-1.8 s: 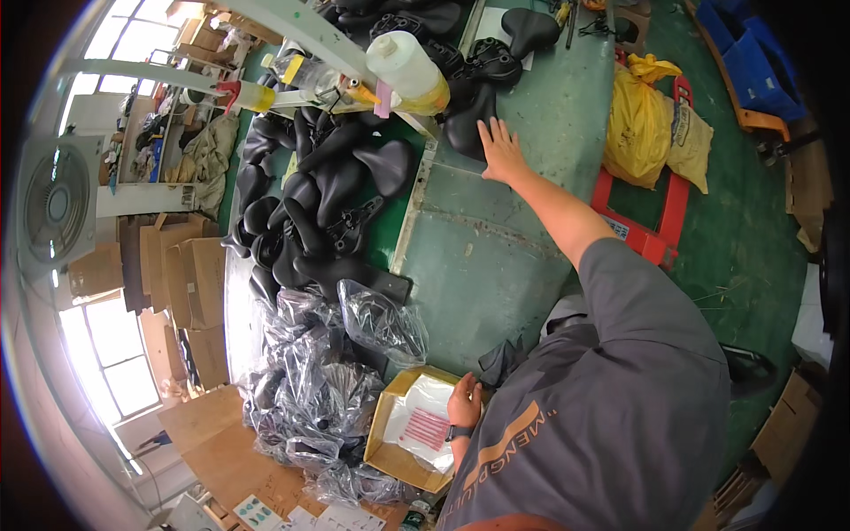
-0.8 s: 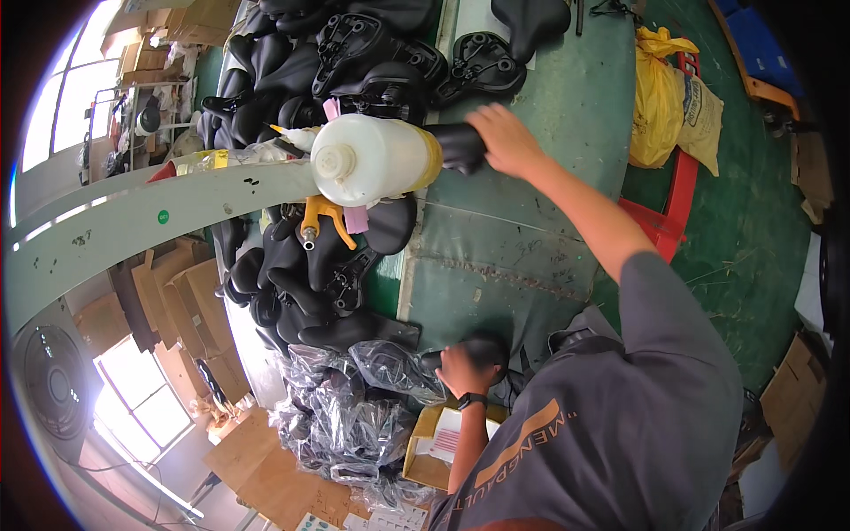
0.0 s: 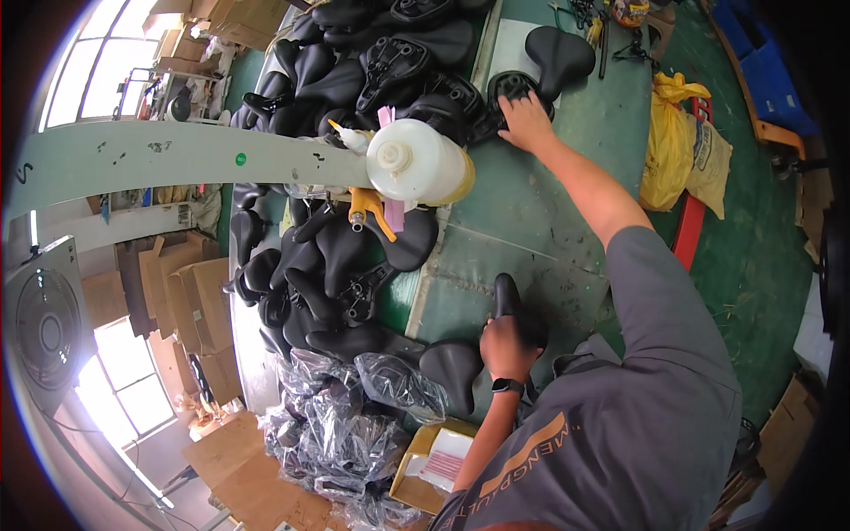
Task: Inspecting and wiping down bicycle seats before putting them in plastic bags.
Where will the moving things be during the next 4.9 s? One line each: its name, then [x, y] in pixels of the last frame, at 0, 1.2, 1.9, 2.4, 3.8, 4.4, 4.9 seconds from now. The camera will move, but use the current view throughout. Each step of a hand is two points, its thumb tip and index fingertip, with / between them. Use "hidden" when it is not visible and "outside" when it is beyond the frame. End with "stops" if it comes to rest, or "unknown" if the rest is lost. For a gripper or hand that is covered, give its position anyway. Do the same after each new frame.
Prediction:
black bicycle seat: [518, 316] [510, 381] [513, 382] hidden [455, 524] stops
black bicycle seat: [513, 101] [511, 329] stops
black bicycle seat: [559, 57] [520, 241] [499, 287] stops
black bicycle seat: [436, 117] [436, 117] [473, 155] [514, 325] [481, 498] [453, 456] [433, 469]
clear plastic bag: hidden hidden hidden hidden [455, 443] [450, 450] [434, 492]
left hand: [539, 347]/[502, 316] [503, 386]/[489, 381] [503, 386]/[490, 380] [520, 386]/[492, 359] [472, 422]/[471, 422] [456, 445]/[460, 439] [441, 517]/[443, 514]
right hand: [503, 124]/[503, 94] [547, 294]/[532, 252] [490, 151]/[468, 123] [548, 332]/[534, 298] [523, 477]/[524, 460] [483, 459]/[469, 442] [454, 480]/[447, 465]

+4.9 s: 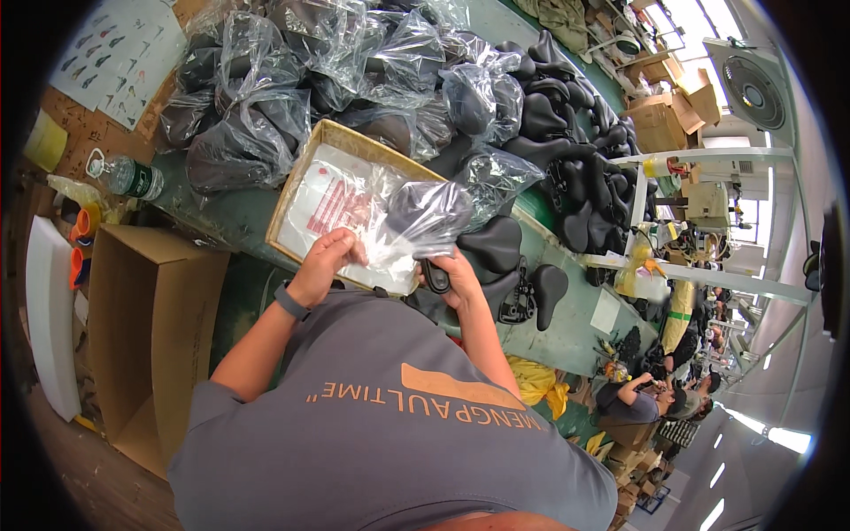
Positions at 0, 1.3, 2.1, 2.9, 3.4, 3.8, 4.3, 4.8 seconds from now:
black bicycle seat: [494, 243] [494, 243] [494, 243] [494, 243] [494, 243] [492, 249] [455, 321] [460, 284]
black bicycle seat: [491, 291] [467, 295] [422, 231] [475, 235] [484, 49] [438, 14] hidden hidden
black bicycle seat: [428, 220] [395, 102] stops
clear plastic bag: [405, 223] [392, 106] stops
clear plastic bag: hidden [354, 223] [351, 225] [486, 224] [482, 55] [438, 14] hidden hidden
clear plastic bag: hidden hidden hidden hidden hidden [409, 218] [361, 218] [358, 215]
left hand: [347, 232]/[359, 237] [403, 249]/[395, 244] [391, 253]/[395, 255] [491, 279]/[496, 276] [447, 66]/[452, 76] [420, 167]/[422, 162] [416, 252]/[409, 248] [385, 245]/[377, 237]
right hand: [429, 255]/[431, 241] [470, 323]/[492, 312] [421, 268]/[416, 259] [463, 295]/[494, 265] [487, 192]/[512, 163] [459, 256]/[467, 236] [450, 349]/[474, 341] [449, 311]/[449, 305]

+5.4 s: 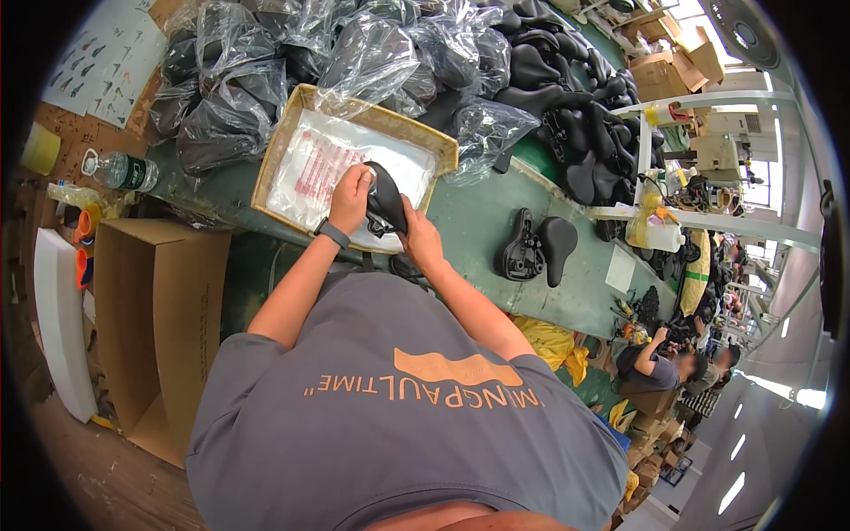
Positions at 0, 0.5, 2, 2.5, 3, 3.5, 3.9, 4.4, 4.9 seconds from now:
black bicycle seat: [384, 199] [413, 194] [430, 107] hidden hidden hidden hidden hidden hidden
black bicycle seat: [521, 250] [521, 250] [457, 259] [448, 232] [388, 189] [446, 74] [420, 84] stops
black bicycle seat: [556, 246] [556, 246] [556, 246] [556, 246] [556, 246] [556, 246] [547, 251] [483, 248] [459, 271]
clear plastic bag: [343, 173] [412, 180] [430, 107] hidden hidden hidden hidden hidden hidden
clear plastic bag: hidden hidden [350, 181] [343, 181] [366, 179] [445, 78] [414, 88] stops
clear plastic bag: hidden hidden hidden hidden hidden hidden [380, 168] [343, 183] [346, 179]
left hand: [367, 174]/[371, 174] [413, 199]/[416, 196] [403, 209]/[394, 206] [372, 199]/[376, 203] [389, 226]/[393, 225] [432, 112]/[421, 112] [347, 101]/[339, 91] [404, 202]/[396, 201] [398, 205]/[391, 209]
right hand: [403, 235]/[406, 195] [428, 229]/[427, 212] [441, 295]/[473, 280] [441, 270]/[448, 248] [405, 225]/[428, 189] [494, 184]/[513, 158] [528, 278]/[558, 272] [472, 267]/[469, 272] [465, 277]/[451, 283]

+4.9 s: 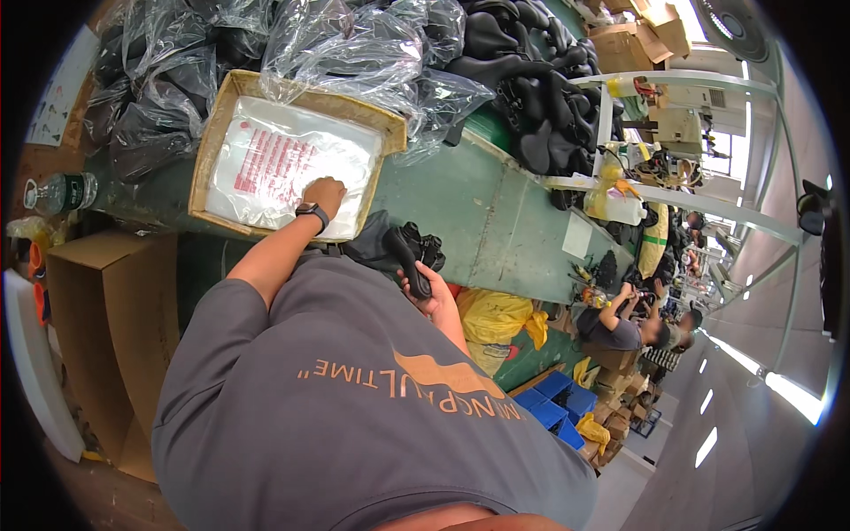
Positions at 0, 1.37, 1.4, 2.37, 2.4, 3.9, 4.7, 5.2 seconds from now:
black bicycle seat: [412, 252] [341, 144] [340, 147] [316, 153] [324, 153] [344, 207] [349, 189] [314, 66]
clear plastic bag: [288, 166] [258, 164] [259, 163] [248, 174] [250, 173] [288, 156] [325, 192] [317, 71]
left hand: [344, 189]/[338, 193] [321, 188]/[315, 182] [321, 187]/[317, 182] [298, 186]/[284, 182] [295, 187]/[285, 187] [290, 156]/[297, 154] [331, 307]/[324, 306] [292, 77]/[297, 63]
right hand: [419, 259]/[405, 267] [350, 190]/[338, 185] [348, 193]/[339, 187] [329, 210]/[320, 192] [329, 210]/[323, 191] [374, 259]/[392, 192] [365, 240]/[371, 199] [353, 230]/[364, 195]

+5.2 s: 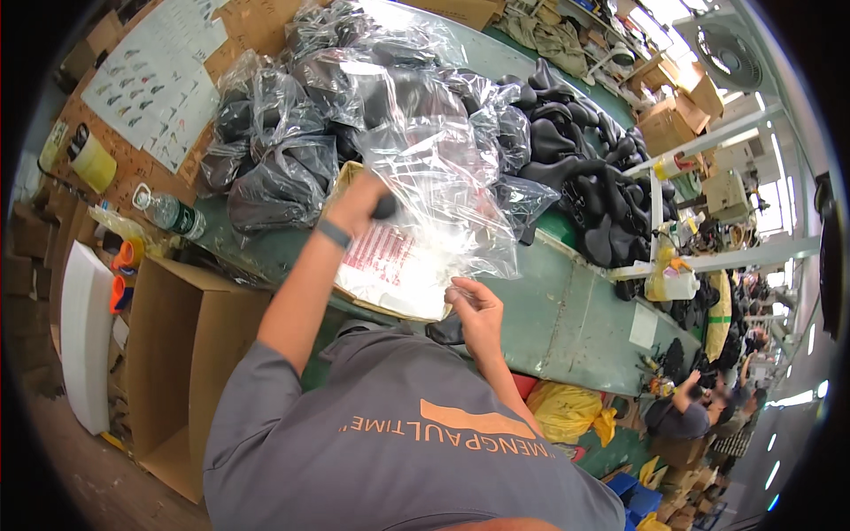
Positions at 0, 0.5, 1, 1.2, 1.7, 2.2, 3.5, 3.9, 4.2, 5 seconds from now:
black bicycle seat: [599, 244] [599, 244] [599, 244] [599, 244] [590, 239] [539, 283] [471, 254] [439, 248] [466, 200] hidden
clear plastic bag: [458, 239] [502, 261] [548, 270] [518, 231] [482, 242] [438, 245] [392, 247] [428, 236] [481, 192] hidden
left hand: [404, 172]/[404, 163] [579, 197]/[617, 191] [598, 266]/[643, 251] [542, 295]/[553, 284] [491, 268]/[495, 250] [444, 285]/[447, 257] [357, 213]/[372, 212] [435, 299]/[451, 296] [423, 276]/[414, 225] [475, 327]/[481, 313]
right hand: [446, 298]/[455, 272] [487, 302]/[488, 284] [572, 301]/[566, 276] [587, 290]/[576, 269] [591, 244]/[597, 262] [538, 315]/[559, 299] [459, 317]/[456, 285] [451, 293]/[491, 251] [444, 285]/[465, 237] [517, 345]/[529, 326]

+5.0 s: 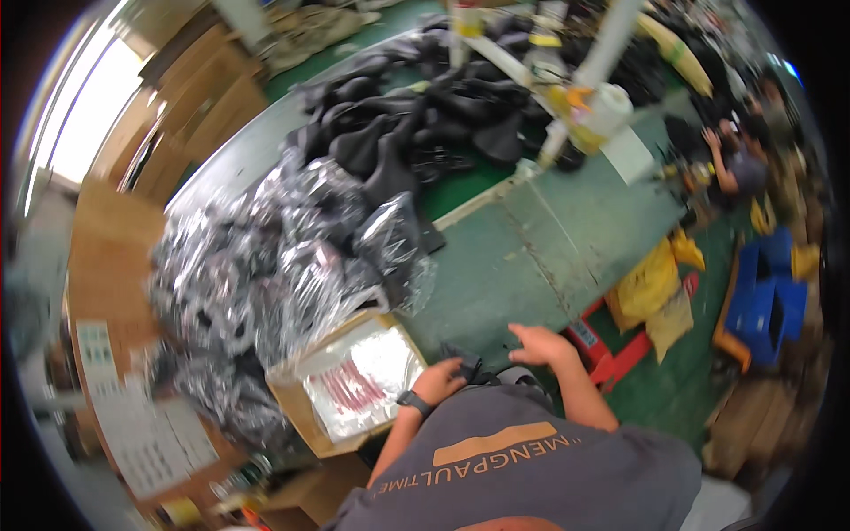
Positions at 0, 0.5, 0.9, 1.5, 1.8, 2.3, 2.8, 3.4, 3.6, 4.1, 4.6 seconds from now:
black bicycle seat: [501, 138] [510, 134] [519, 167] [546, 257] stops
black bicycle seat: [389, 177] [389, 177] [389, 177] [476, 186] [527, 185] [578, 149] stops
black bicycle seat: hidden hidden hidden hidden [583, 170] [567, 236] stops
black bicycle seat: [438, 162] [438, 162] [438, 162] [438, 162] [438, 162] [460, 166] [474, 190] [534, 182] stops
black bicycle seat: hidden hidden hidden hidden hidden hidden hidden [584, 220] [582, 239] stops
black bicycle seat: hidden hidden hidden hidden hidden hidden hidden hidden hidden [496, 182] [517, 231]
left hand: [463, 380]/[461, 359] [465, 351]/[456, 337] [383, 172]/[353, 158] [466, 253]/[474, 248] [482, 243]/[478, 224] [440, 185]/[425, 168] [433, 247]/[426, 232] [485, 147]/[476, 135] [512, 144]/[507, 134] [488, 210]/[476, 186] [474, 180]/[466, 153]
right hand: [513, 357]/[512, 324] [506, 153]/[532, 155] [501, 207]/[510, 205] [573, 157]/[575, 145] [570, 183]/[575, 177] [541, 299]/[537, 290] [585, 156]/[586, 155] [590, 234]/[590, 244] [592, 270]/[597, 274] [576, 112]/[582, 93] [578, 149]/[588, 132]

